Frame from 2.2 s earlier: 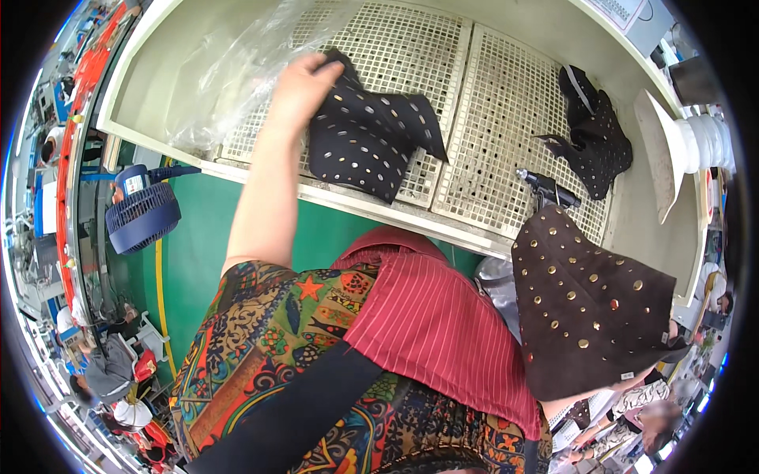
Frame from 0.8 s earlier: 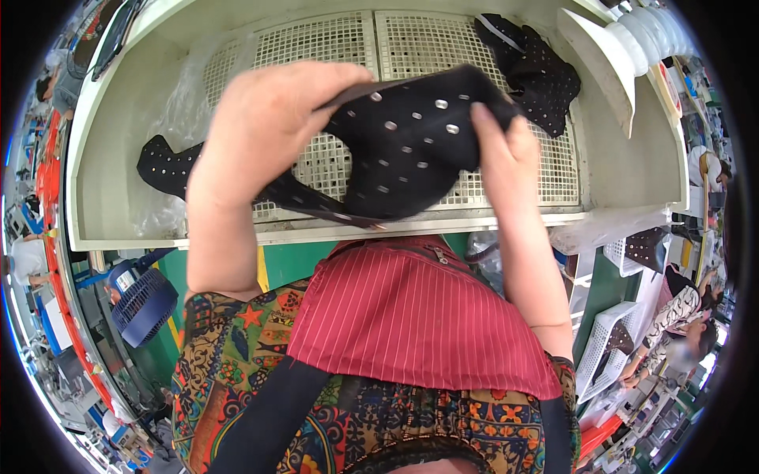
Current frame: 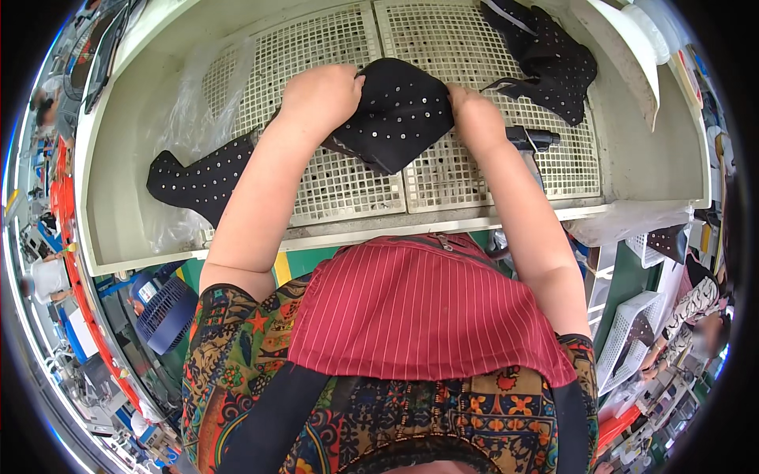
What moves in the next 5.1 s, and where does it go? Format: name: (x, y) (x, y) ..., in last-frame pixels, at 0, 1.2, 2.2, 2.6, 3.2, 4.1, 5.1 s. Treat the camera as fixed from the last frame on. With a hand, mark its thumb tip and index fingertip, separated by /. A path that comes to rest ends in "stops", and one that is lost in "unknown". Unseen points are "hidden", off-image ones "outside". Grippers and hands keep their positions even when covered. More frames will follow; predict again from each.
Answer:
brown studded boot upper with black lining: (389, 115) (392, 114) (398, 115) (398, 116) (384, 92) (388, 112) (359, 96)
black spray gun: (531, 140) (529, 125) (552, 158) (509, 177) (538, 163) (503, 163) (510, 178)
left hand: (362, 80)/(349, 80) (367, 80)/(371, 75) (373, 84)/(377, 74) (373, 84)/(376, 76) (353, 82)/(352, 72) (355, 106)/(353, 104) (314, 124)/(316, 115)
right hand: (452, 101)/(453, 88) (516, 161)/(516, 145) (532, 198)/(538, 177) (505, 216)/(512, 187) (519, 203)/(525, 184) (497, 201)/(501, 179) (501, 214)/(505, 200)

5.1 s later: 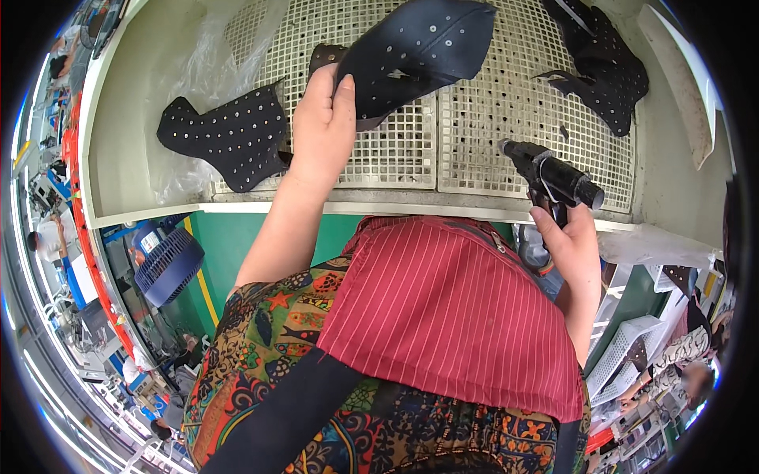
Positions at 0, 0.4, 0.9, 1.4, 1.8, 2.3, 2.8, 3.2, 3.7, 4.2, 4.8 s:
brown studded boot upper with black lining: (403, 57) (403, 84) (416, 88) (380, 92) (375, 102) (386, 94) (388, 97) (393, 97) (404, 81) (415, 78) (422, 72)
black spray gun: (551, 175) (511, 166) (516, 131) (516, 125) (458, 147) (469, 140) (465, 140) (486, 148) (480, 159) (528, 166) (552, 161)
left hand: (349, 80)/(351, 71) (348, 124)/(344, 92) (371, 136)/(375, 99) (334, 69)/(350, 67) (323, 82)/(338, 73) (340, 64)/(354, 58) (341, 71)/(356, 63) (346, 69)/(358, 63) (367, 61)/(376, 59) (376, 59)/(379, 64) (388, 46)/(393, 45)
right hand: (536, 212)/(540, 197) (505, 207)/(507, 179) (503, 174)/(510, 146) (506, 169)/(510, 138) (463, 187)/(465, 152) (466, 189)/(469, 156) (464, 187)/(468, 150) (483, 199)/(485, 163) (480, 199)/(483, 168) (521, 207)/(526, 182) (535, 199)/(547, 170)

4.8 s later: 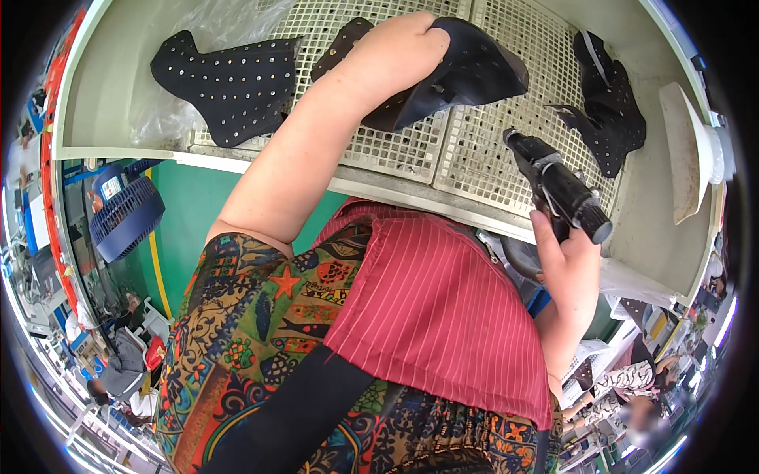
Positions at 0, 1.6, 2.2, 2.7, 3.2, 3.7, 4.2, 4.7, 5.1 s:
brown studded boot upper with black lining: (457, 71) (421, 83) (416, 55) (451, 88) (445, 89) (437, 89) (439, 85) (444, 83) (441, 92)
black spray gun: (557, 186) hidden (591, 135) (591, 135) (569, 178) (629, 185) (608, 160) (600, 172) (623, 164)
left hand: (435, 36)/(435, 37) (364, 155)/(362, 148) (268, 59)/(279, 52) (434, 12)/(422, 6) (439, 17)/(428, 13) (430, 11)/(432, 6) (439, 15)/(434, 11) (452, 18)/(440, 13) (430, 23)/(435, 16)
right hand: (534, 215)/(549, 192) (468, 38)/(476, 39) (490, 44)/(476, 46) (482, 145)/(477, 138) (540, 196)/(537, 202) (545, 186)/(540, 147) (512, 159)/(532, 132) (517, 182)/(542, 149) (518, 154)/(536, 126)

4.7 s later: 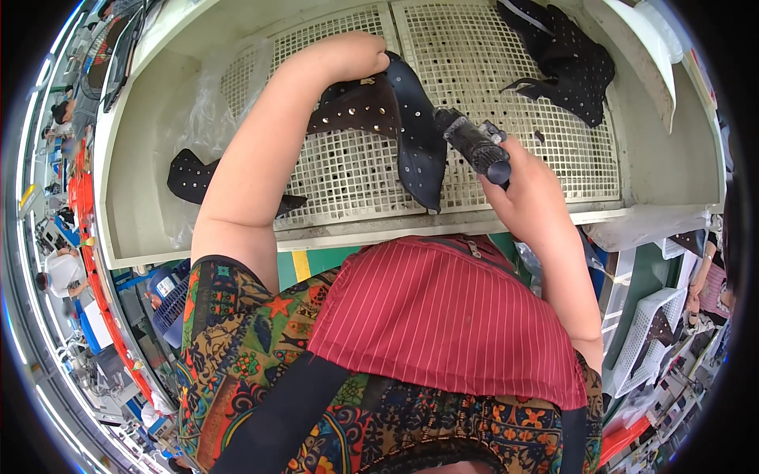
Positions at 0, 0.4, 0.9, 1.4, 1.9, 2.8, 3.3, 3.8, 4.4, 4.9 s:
brown studded boot upper with black lining: (401, 118) (401, 127) (403, 124) (402, 126) (400, 125) (400, 108) (393, 101) (638, 227) (643, 382) (653, 386)
black spray gun: (472, 145) (483, 117) (500, 133) (518, 169) (512, 151) (497, 132) (540, 148) (538, 144) stops
left hand: (377, 60)/(368, 60) (360, 75)/(366, 63) (365, 77)/(367, 68) (365, 79)/(366, 72) (352, 68)/(359, 60) (368, 56)/(362, 59) (340, 9)/outside (637, 207)/(650, 208) (649, 319)/(656, 310) (605, 246)/(612, 238)
right hand: (487, 178)/(497, 137) (471, 155)/(479, 119) (502, 171)/(508, 143) (526, 205)/(531, 177) (511, 194)/(514, 159) (492, 169)/(504, 142) (545, 167)/(555, 154) (572, 261)/(607, 230) (652, 398)/(655, 395) (654, 411)/(657, 404)

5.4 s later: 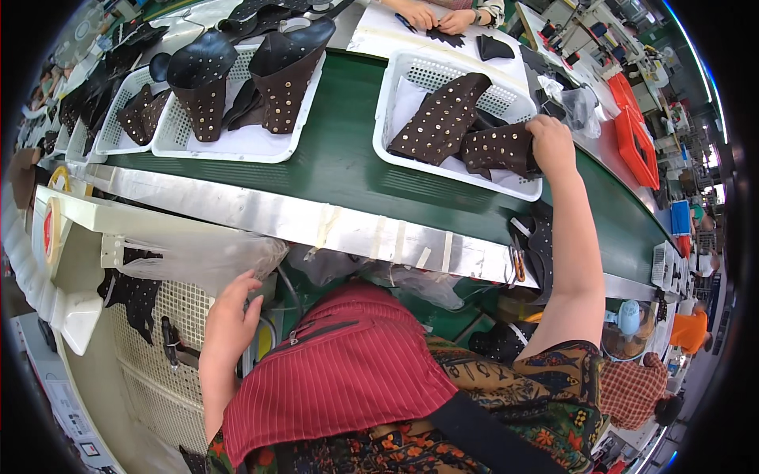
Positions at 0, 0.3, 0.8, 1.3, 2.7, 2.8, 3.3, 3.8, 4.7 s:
brown studded boot upper with black lining: (500, 150) (522, 146) (522, 146) (522, 146) hidden hidden hidden hidden hidden
brown studded boot upper with black lining: (439, 121) (437, 120) (391, 91) (167, 396) (137, 424) (163, 414) (183, 396) stops
left hand: (257, 300)/(255, 284) (257, 305)/(254, 292) (243, 303)/(241, 282) (135, 350)/(159, 306) (153, 433)/(145, 423) (174, 414)/(170, 403) (152, 384)/(138, 380) (159, 418)/(156, 413) (162, 402)/(160, 397)
right hand: (537, 132)/(529, 125) (441, 136)/(449, 134) (420, 105)/(414, 111) (353, 432)/(323, 367) (187, 404)/(188, 391) (191, 394)/(191, 382) (181, 368)/(177, 352) (155, 370)/(160, 364) (175, 335)/(166, 321)

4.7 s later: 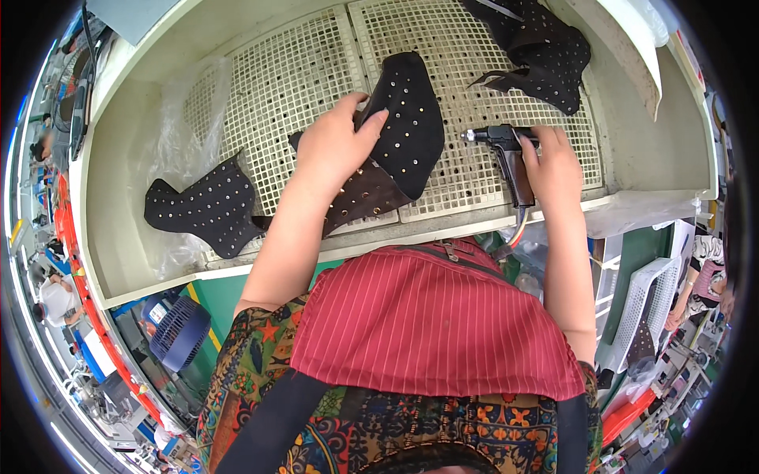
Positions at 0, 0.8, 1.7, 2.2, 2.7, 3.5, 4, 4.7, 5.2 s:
black spray gun: (504, 140) (494, 99) (524, 110) (545, 165) (512, 184) (551, 176) (549, 191) (471, 184) (470, 169)
brown studded boot upper with black lining: (391, 142) (385, 138) (388, 136) (402, 151) (409, 153) (374, 134) (378, 112) (382, 128) (383, 121)
left hand: (382, 115)/(362, 100) (359, 97)/(364, 86) (359, 101)/(367, 86) (392, 128)/(392, 105) (399, 154)/(394, 124) (311, 114)/(295, 103) (327, 105)/(317, 88) (325, 146)/(318, 130) (335, 135)/(328, 121)
right hand: (523, 141)/(533, 125) (481, 141)/(487, 115) (510, 151)/(518, 121) (532, 201)/(538, 182) (511, 214)/(513, 188) (543, 214)/(545, 189) (539, 223)/(539, 197) (472, 221)/(473, 190) (471, 204)/(473, 176)

